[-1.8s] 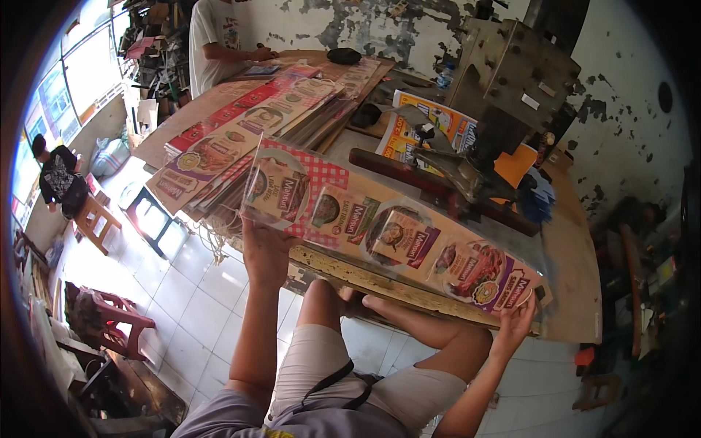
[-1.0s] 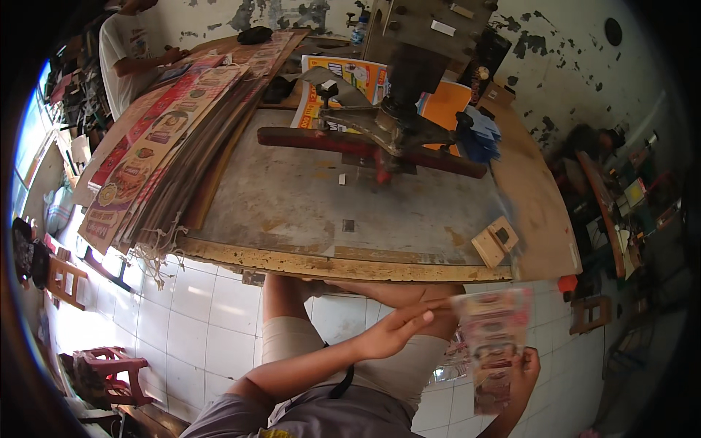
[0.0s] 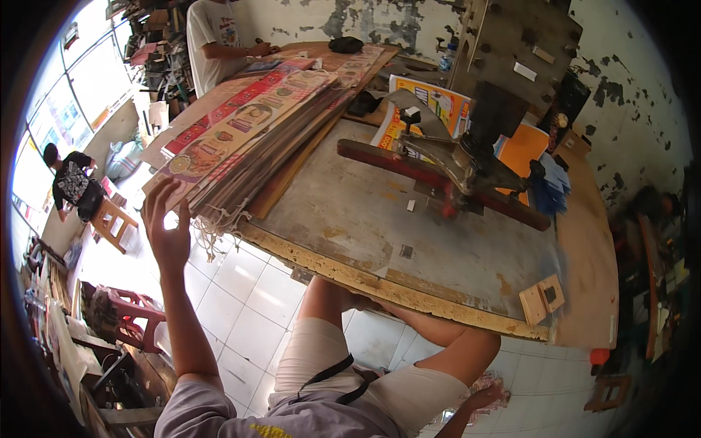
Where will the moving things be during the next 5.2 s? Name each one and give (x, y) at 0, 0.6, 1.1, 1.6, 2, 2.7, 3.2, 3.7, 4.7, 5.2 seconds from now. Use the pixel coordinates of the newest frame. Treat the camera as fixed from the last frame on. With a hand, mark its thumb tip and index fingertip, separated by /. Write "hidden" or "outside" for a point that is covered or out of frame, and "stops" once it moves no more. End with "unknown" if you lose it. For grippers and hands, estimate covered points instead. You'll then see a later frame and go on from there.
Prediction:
printed Mahsuri display strip: (243, 123) (241, 125) (256, 165) (308, 228) (391, 313) (425, 317) (415, 322) (413, 323) (409, 328) (409, 329)
left hand: (182, 201)/(177, 183) (155, 211)/(154, 197) (241, 277)/(223, 269) (363, 389)/(363, 377) (372, 437)/(375, 430) (403, 271)/(407, 240) (403, 283)/(409, 243) stops
right hand: (495, 385)/(500, 384) (476, 323)/(485, 306) (434, 347)/(437, 323) (329, 291)/(334, 254) (428, 367)/(435, 320) (427, 373)/(454, 334) (432, 372)/(446, 346) (453, 262)/(462, 242) stops

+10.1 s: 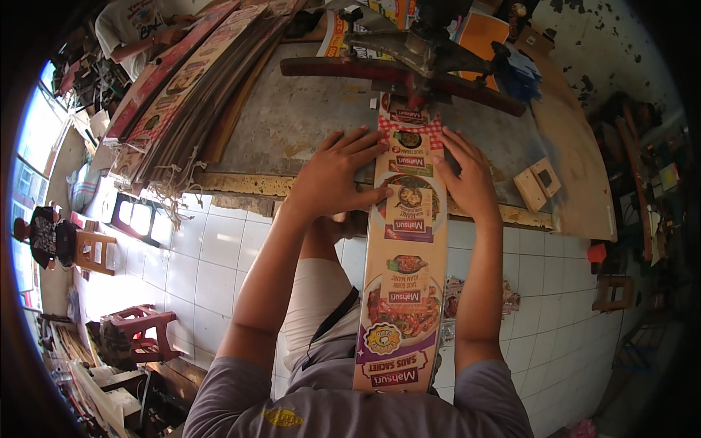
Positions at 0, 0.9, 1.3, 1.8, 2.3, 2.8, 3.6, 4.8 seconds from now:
small wooden block jig: (537, 184) (537, 184) (537, 184) (534, 180) (502, 172) stops

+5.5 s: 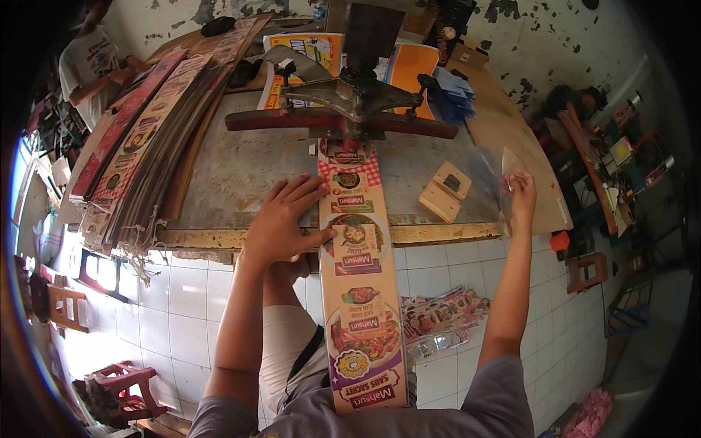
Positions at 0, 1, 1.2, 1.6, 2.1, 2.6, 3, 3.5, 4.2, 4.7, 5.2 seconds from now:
clear plastic sheet: (505, 188) (496, 183) (501, 179) (497, 181) (492, 184) (496, 186) (500, 184) (489, 186) (487, 183) (503, 182) (520, 181)
right hand: (513, 175)/(512, 171) (496, 193)/(503, 181) (496, 188)/(502, 178) (497, 188)/(503, 180) (495, 189)/(502, 185) (492, 189)/(500, 187) (493, 189)/(500, 184) (482, 200)/(488, 191) (487, 193)/(488, 188) (520, 178)/(515, 174) (533, 169)/(532, 155)

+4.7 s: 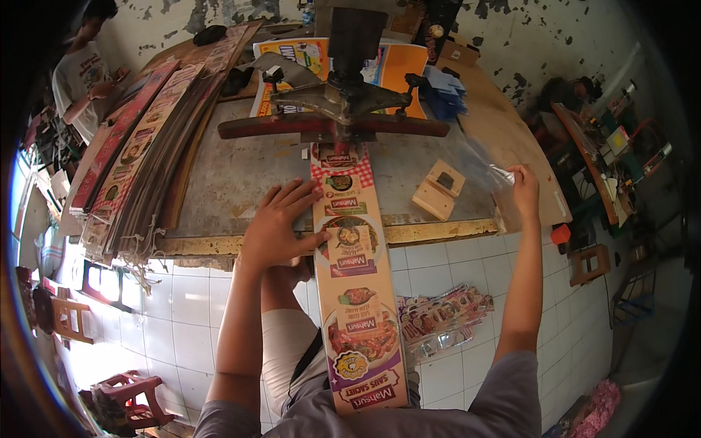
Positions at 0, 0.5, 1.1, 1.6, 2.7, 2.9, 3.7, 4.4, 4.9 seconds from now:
clear plastic sheet: (498, 177) (515, 176) (480, 177) (479, 178) (483, 178) (484, 177) (479, 178) (484, 180) (479, 169)
right hand: (516, 172)/(511, 169) (527, 163)/(526, 149) (458, 181)/(450, 167) (466, 178)/(457, 162) (466, 187)/(470, 155) (466, 187)/(470, 155) (491, 184)/(490, 160) (474, 187)/(471, 165) (431, 217)/(437, 196)

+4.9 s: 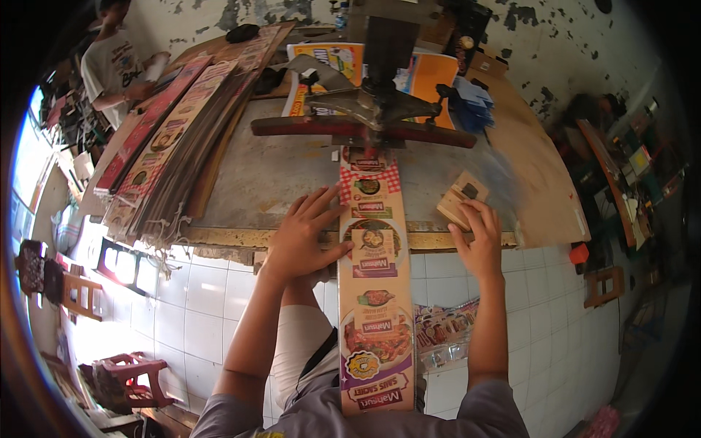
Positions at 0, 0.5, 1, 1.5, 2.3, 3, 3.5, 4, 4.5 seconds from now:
small wooden block jig: (462, 199) (461, 198) (387, 202) (373, 176) (372, 170) stops
left hand: (348, 244)/(344, 206) (351, 242)/(347, 203) (350, 240)/(346, 202) (350, 242)/(346, 204) (350, 245)/(344, 208) (350, 245)/(346, 206) (349, 245)/(346, 206) (339, 199)/(340, 173) (341, 198)/(341, 173)
right hand: (454, 226)/(461, 205) (456, 225)/(464, 207) (397, 240)/(393, 216) (380, 208)/(375, 185) (378, 191)/(372, 172) (376, 191)/(375, 173) (405, 168)/(406, 159) (395, 182)/(395, 162) (394, 183)/(394, 164)

